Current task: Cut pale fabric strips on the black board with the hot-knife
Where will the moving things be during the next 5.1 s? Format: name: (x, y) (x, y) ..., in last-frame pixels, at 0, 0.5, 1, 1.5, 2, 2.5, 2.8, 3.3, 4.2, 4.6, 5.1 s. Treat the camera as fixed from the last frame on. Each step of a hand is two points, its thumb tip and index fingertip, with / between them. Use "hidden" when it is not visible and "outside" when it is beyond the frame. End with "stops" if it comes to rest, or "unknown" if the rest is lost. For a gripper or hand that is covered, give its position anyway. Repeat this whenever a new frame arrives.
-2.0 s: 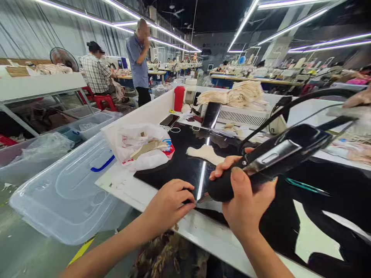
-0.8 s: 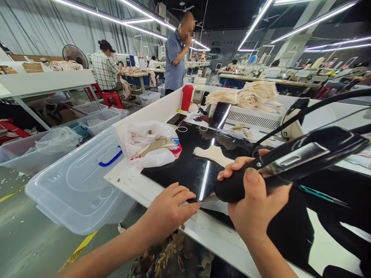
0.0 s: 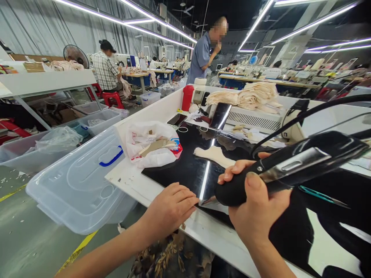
black hot-knife cutter: (284, 168) (280, 162) (343, 152) (332, 158) (318, 159) (317, 160) (315, 164) (318, 168) (305, 171) (337, 175) (338, 166)
sheer pale fabric piece: (214, 206) (216, 204) (229, 204) (231, 205) (231, 203) (232, 204) (232, 205) (231, 207) (225, 199) (226, 196) (224, 192)
left hand: (197, 208)/(201, 202) (198, 207)/(203, 202) (208, 202)/(226, 193) (213, 212)/(239, 196) (214, 218)/(238, 194) (217, 222)/(239, 195) (217, 223)/(241, 197) (215, 222)/(237, 198) (216, 214)/(228, 197) (211, 190)/(210, 193) (222, 191)/(227, 184)
right hand: (243, 168)/(263, 158) (241, 167)/(257, 157) (290, 154)/(306, 141) (284, 159)/(302, 148) (273, 158)/(292, 151) (274, 160)/(290, 152) (270, 164)/(287, 156) (270, 168)/(285, 158) (270, 168)/(285, 159) (297, 168)/(313, 160) (295, 159)/(316, 155)

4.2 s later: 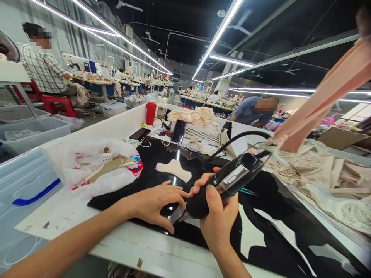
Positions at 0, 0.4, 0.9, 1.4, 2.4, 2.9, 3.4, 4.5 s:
black hot-knife cutter: (226, 182) (241, 182) (241, 176) (232, 173) (234, 176) (236, 180) (244, 187) (256, 179)
sheer pale fabric piece: (183, 215) (183, 212) (182, 207) (182, 210) (182, 211) (182, 212) (182, 212) (189, 214)
left hand: (175, 235)/(185, 212) (171, 209)/(170, 212) (180, 207)/(184, 198) (184, 234)/(191, 206) (184, 236)/(192, 206) (183, 237)/(191, 206) (183, 237)/(191, 206) (184, 218)/(187, 222)
right hand: (207, 183)/(216, 173) (222, 180)/(231, 172) (221, 173)/(232, 168) (214, 172)/(225, 166) (214, 175)/(225, 169) (214, 181)/(226, 173) (219, 188)/(230, 178) (235, 175)/(247, 172)

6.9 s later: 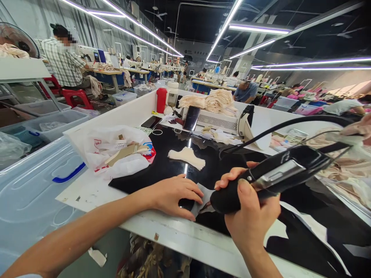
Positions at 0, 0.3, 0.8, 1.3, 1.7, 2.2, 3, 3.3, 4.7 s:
black hot-knife cutter: (270, 178) (269, 182) (298, 169) (287, 169) (299, 171) (309, 172) (313, 165) outside outside
sheer pale fabric piece: (203, 197) (202, 197) (203, 200) (201, 198) (202, 198) (203, 197) (197, 199) (197, 199) (190, 157)
left hand: (195, 223)/(205, 210) (194, 223)/(203, 209) (197, 224)/(207, 210) (197, 225)/(207, 209) (197, 224)/(207, 209) (197, 225)/(209, 210) (190, 194)/(193, 192) (192, 191)/(192, 193) (186, 156)/(183, 151)
right hand: (238, 177)/(251, 167) (234, 183)/(244, 171) (264, 165)/(280, 160) (250, 167)/(266, 160) (260, 167)/(276, 163) (270, 167)/(288, 163) (293, 170)/(318, 159) (236, 189)/(230, 181) (197, 158)/(193, 161)

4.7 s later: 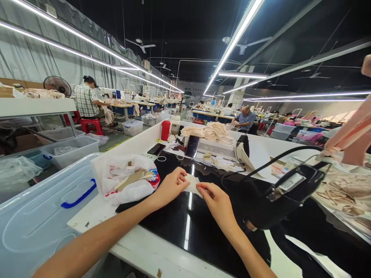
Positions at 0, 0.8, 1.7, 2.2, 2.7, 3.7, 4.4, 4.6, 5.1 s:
sheer pale fabric piece: hidden hidden hidden (277, 253) (277, 258) (273, 261) (279, 252) (291, 234) (301, 256)
stack of cream fabric pieces: (284, 259) (284, 259) (284, 259) (284, 259) (287, 262) (283, 267) (284, 271) (285, 268) outside
left hand: (189, 183)/(186, 177) (187, 178)/(186, 181) (230, 245)/(229, 248) (259, 268)/(254, 269) (258, 269)/(260, 267) outside/(264, 277) outside/(265, 276) outside/(263, 277) (263, 260)/(271, 265)
right hand: (199, 186)/(196, 188) (194, 183)/(192, 183) (273, 268)/(268, 259) (271, 265)/(267, 270) (280, 262)/(275, 266) (276, 257)/(276, 270) (296, 237)/(289, 245) (318, 229)/(309, 232) outside/(331, 248)

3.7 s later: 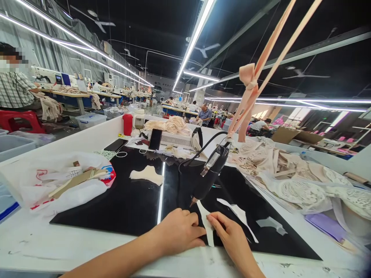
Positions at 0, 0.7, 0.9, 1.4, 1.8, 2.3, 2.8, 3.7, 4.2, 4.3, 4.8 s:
sheer pale fabric piece: (207, 220) (211, 212) (218, 198) (217, 211) (193, 224) (188, 215) (185, 209) (180, 221) (178, 216) (178, 216) (182, 216)
stack of cream fabric pieces: (207, 222) (208, 224) (210, 222) (206, 239) stops
left hand: (205, 246)/(201, 234) (204, 246)/(202, 233) (203, 246)/(201, 234) (199, 222)/(204, 223) (200, 212)/(196, 216) (192, 202)/(186, 206) (183, 197)/(180, 200) (189, 207)/(185, 210) (186, 202)/(184, 208) (186, 199)/(183, 207) (190, 213)/(189, 204)
right hand: (208, 217)/(209, 226) (220, 199)/(218, 206) (230, 189)/(228, 193) (248, 195)/(232, 199) (205, 211)/(202, 207) (204, 220)/(201, 222) (198, 218)/(198, 224) (195, 214)/(190, 217) (189, 215)/(190, 223) (189, 216)/(190, 222) (192, 216)/(191, 221)

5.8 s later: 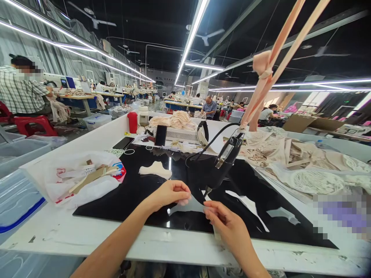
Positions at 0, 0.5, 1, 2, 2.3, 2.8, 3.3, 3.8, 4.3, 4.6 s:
sheer white fabric strip: hidden hidden hidden (245, 193) (245, 193) (245, 193) (259, 198) (262, 194) (255, 178) (243, 178)
left hand: (194, 197)/(189, 196) (187, 194)/(183, 193) (178, 192)/(179, 191) (180, 186)/(183, 190) (181, 187)/(183, 190) (181, 186)/(183, 189) (181, 186)/(183, 189) (181, 186)/(183, 190) (181, 187)/(184, 191) (181, 188)/(185, 193)
right hand: (205, 210)/(202, 207) (202, 212)/(201, 217) (200, 209)/(198, 209) (239, 192)/(239, 199) (240, 193)/(236, 196) (261, 205)/(255, 206) (256, 210)/(251, 212) (263, 198)/(261, 203) (260, 183)/(259, 185) (261, 180)/(260, 182)

